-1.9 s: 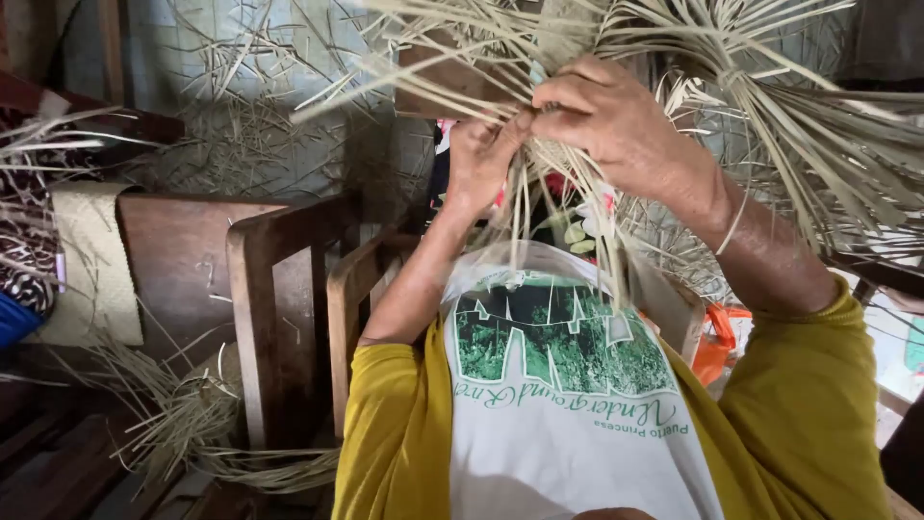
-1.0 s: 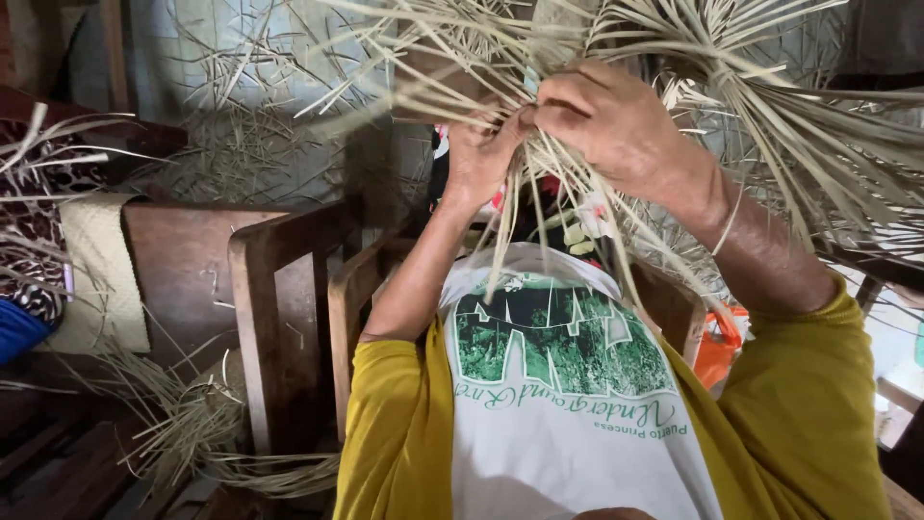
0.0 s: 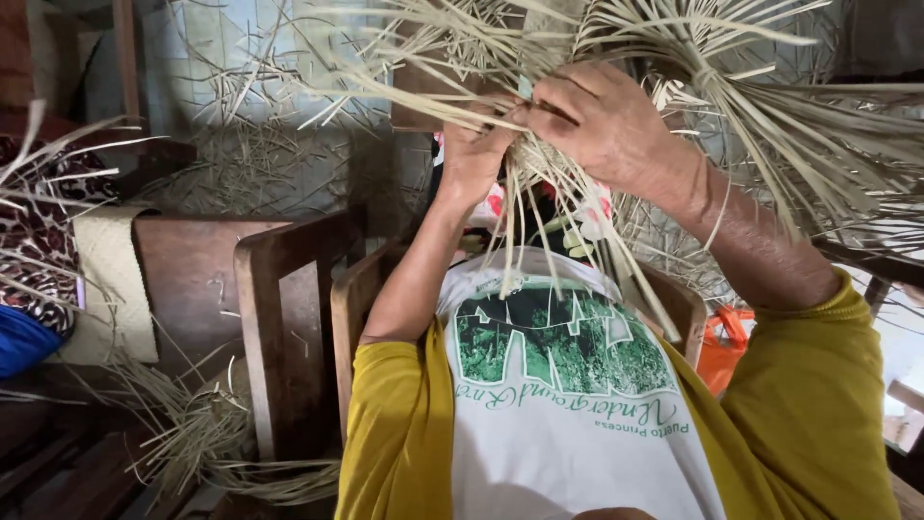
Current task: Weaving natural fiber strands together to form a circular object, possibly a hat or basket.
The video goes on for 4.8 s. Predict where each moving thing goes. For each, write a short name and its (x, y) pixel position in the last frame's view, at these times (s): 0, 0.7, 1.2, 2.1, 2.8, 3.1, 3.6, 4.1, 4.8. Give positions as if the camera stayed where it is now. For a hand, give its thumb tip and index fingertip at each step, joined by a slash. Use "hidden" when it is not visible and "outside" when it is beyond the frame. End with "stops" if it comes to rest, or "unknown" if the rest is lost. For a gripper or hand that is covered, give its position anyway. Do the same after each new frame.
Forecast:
partly woven straw hat: (570, 46) (572, 39) (572, 33) (570, 51) (568, 57) (569, 59) (565, 61) stops
left hand: (527, 112)/(530, 107) (515, 103)/(530, 97) (492, 103)/(507, 98) (531, 92)/(535, 116) (527, 90)/(534, 114) (537, 99)/(537, 88) (530, 110)/(517, 120) (531, 107)/(498, 131) (527, 95)/(527, 90)
right hand: (534, 116)/(532, 104) (536, 101)/(532, 110) (504, 91)/(527, 90) (550, 101)/(549, 91) (554, 115)/(560, 131) (566, 161)/(560, 163) (627, 294)/(620, 287) (630, 277)/(618, 282) (639, 53)/(649, 91)

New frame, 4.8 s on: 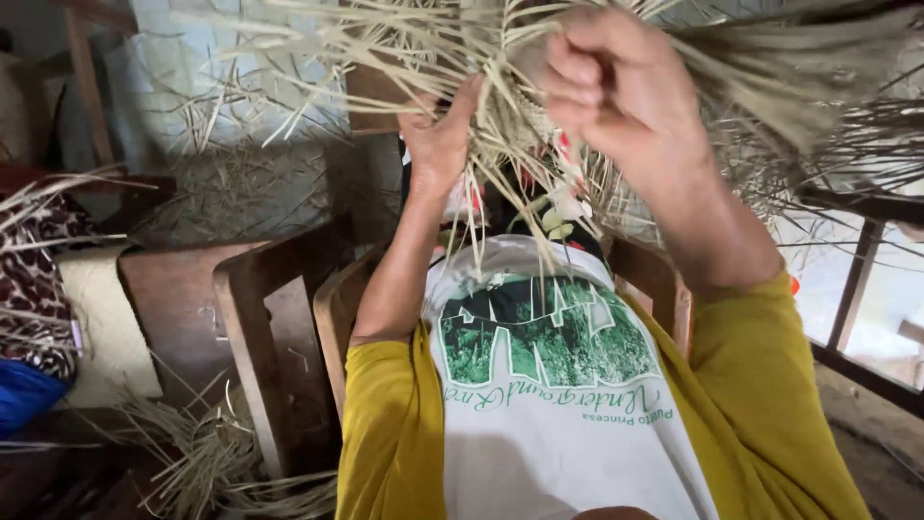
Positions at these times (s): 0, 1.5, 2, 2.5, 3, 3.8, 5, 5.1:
partly woven straw hat: (513, 51) (513, 42) (512, 39) outside outside (505, 32) outside outside
left hand: (480, 85)/(479, 79) (465, 181)/(465, 174) (377, 149)/(388, 158) (394, 3)/(412, 29) outside/(396, 1) (455, 182)/(464, 184) (341, 16)/(337, 24) (350, 14)/(333, 43)
right hand: (566, 30)/(582, 67) (478, 162)/(452, 142) (472, 188)/(450, 179) (492, 258)/(469, 253) (501, 237)/(476, 227) (470, 184)/(458, 163) (495, 227)/(474, 210) (494, 223)/(475, 207)

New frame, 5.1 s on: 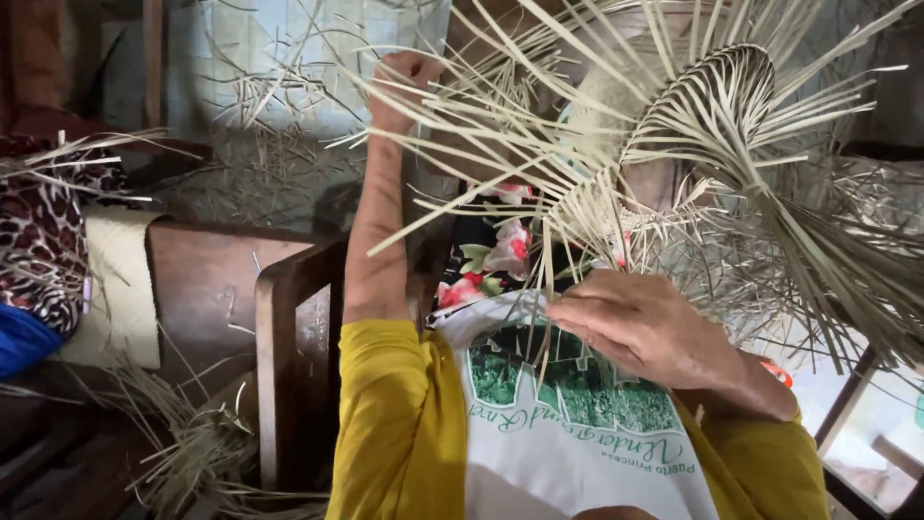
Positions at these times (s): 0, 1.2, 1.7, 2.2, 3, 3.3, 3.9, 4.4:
left hand: (441, 61)/(418, 84) (441, 126)/(437, 116) (445, 76)/(419, 91) (425, 86)/(423, 72) (386, 81)/(390, 83) (429, 117)/(426, 104) (404, 117)/(408, 109) (441, 22)/(454, 18)
right hand: (567, 328)/(554, 312) (559, 352)/(540, 335) (557, 349)/(537, 331) (559, 347)/(541, 329) (559, 354)/(539, 335) (548, 349)/(527, 335) (551, 350)/(531, 337) (557, 350)/(539, 338)

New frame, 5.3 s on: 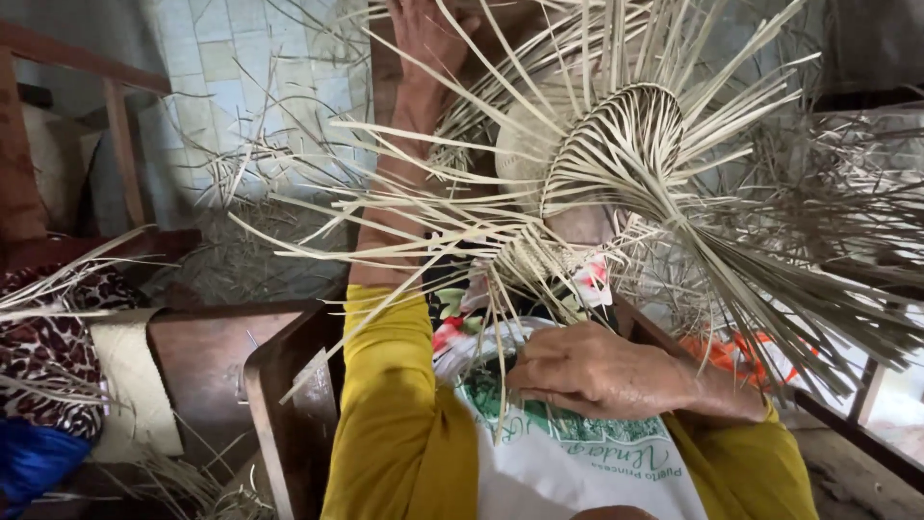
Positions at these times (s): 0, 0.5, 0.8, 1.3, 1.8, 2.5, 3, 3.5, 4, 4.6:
partly woven straw hat: (575, 170) (571, 179) (569, 183) (569, 180) (555, 166) stops
single long straw strand: hidden hidden hidden hidden hidden (495, 349) (523, 356) (581, 331) (548, 299) (500, 308)
left hand: (484, 21)/outside (523, 28)/(523, 23) unknown
right hand: (525, 397)/(508, 385) (507, 409)/(492, 396) (503, 405)/(489, 405) (509, 409)/(489, 398) (551, 491)/(533, 496) (506, 356)/(506, 329) (517, 395)/(511, 397) (691, 413)/(704, 441) outside (528, 322)/(542, 344)

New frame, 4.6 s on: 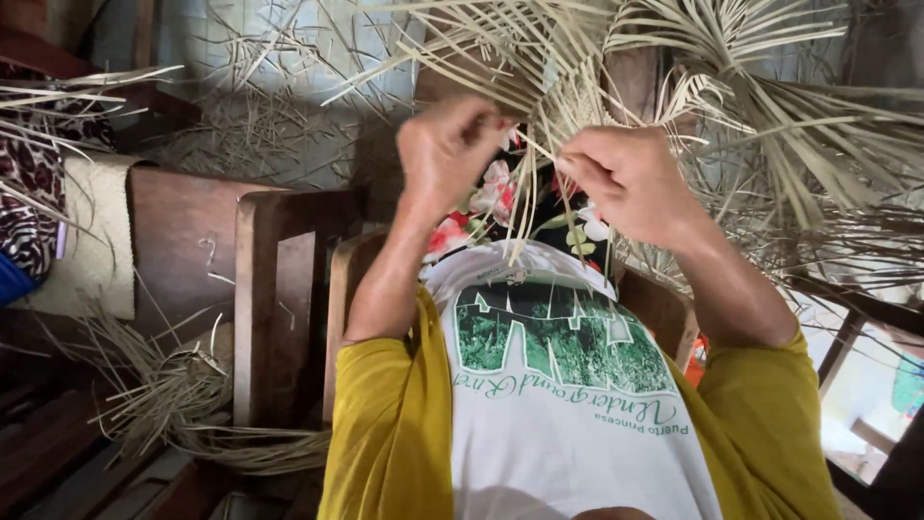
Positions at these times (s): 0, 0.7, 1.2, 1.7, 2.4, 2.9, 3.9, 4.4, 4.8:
single long straw strand: (540, 149) (541, 135) (577, 99) (517, 141) (508, 133) (481, 129) (441, 134) (408, 125) (516, 145)
left hand: (492, 120)/(499, 112) (522, 147)/(526, 139) (488, 172)/(487, 189) (486, 142)/(476, 150) (446, 121)/(460, 124) (377, 109)/(381, 116) (466, 149)/(470, 135) (238, 98)/(258, 97) (516, 154)/(509, 144)
right hand: (567, 163)/(576, 186) (562, 131)/(561, 123) (713, 17)/(704, 16) (542, 138)/(536, 142) (558, 140)/(554, 140) (563, 143)/(560, 141) (540, 168)/(535, 166) (581, 162)/(577, 156) (525, 154)/(521, 155)

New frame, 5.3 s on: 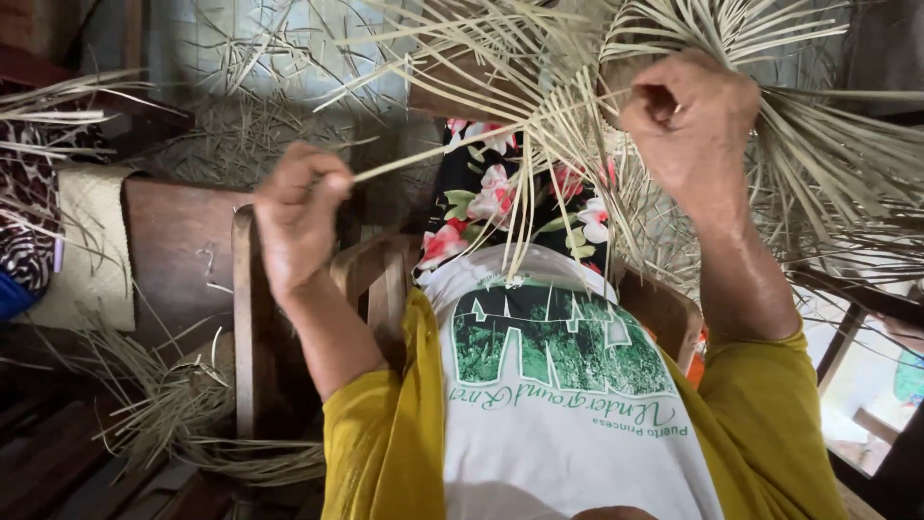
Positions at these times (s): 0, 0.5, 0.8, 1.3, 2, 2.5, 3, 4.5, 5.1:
single long straw strand: (484, 137) (520, 138) (510, 171) (619, 156) (533, 155) (541, 140) (512, 148) (533, 132) (568, 88)
left hand: (346, 168)/(350, 181) (513, 154)/(524, 145) (486, 146)/(496, 149) (395, 135)/(403, 128) (505, 140)/(520, 149) (367, 125)/(376, 126) (493, 162)/(505, 168) (525, 135)/(517, 127) (525, 129)/(521, 125)
right hand: (639, 83)/(628, 90) (529, 151)/(533, 158) (531, 191)/(527, 208) (608, 190)/(583, 189) (555, 169)/(561, 183) (731, 155)/(714, 151) (542, 161)/(528, 141) (542, 129)/(564, 154) (627, 32)/(623, 53)

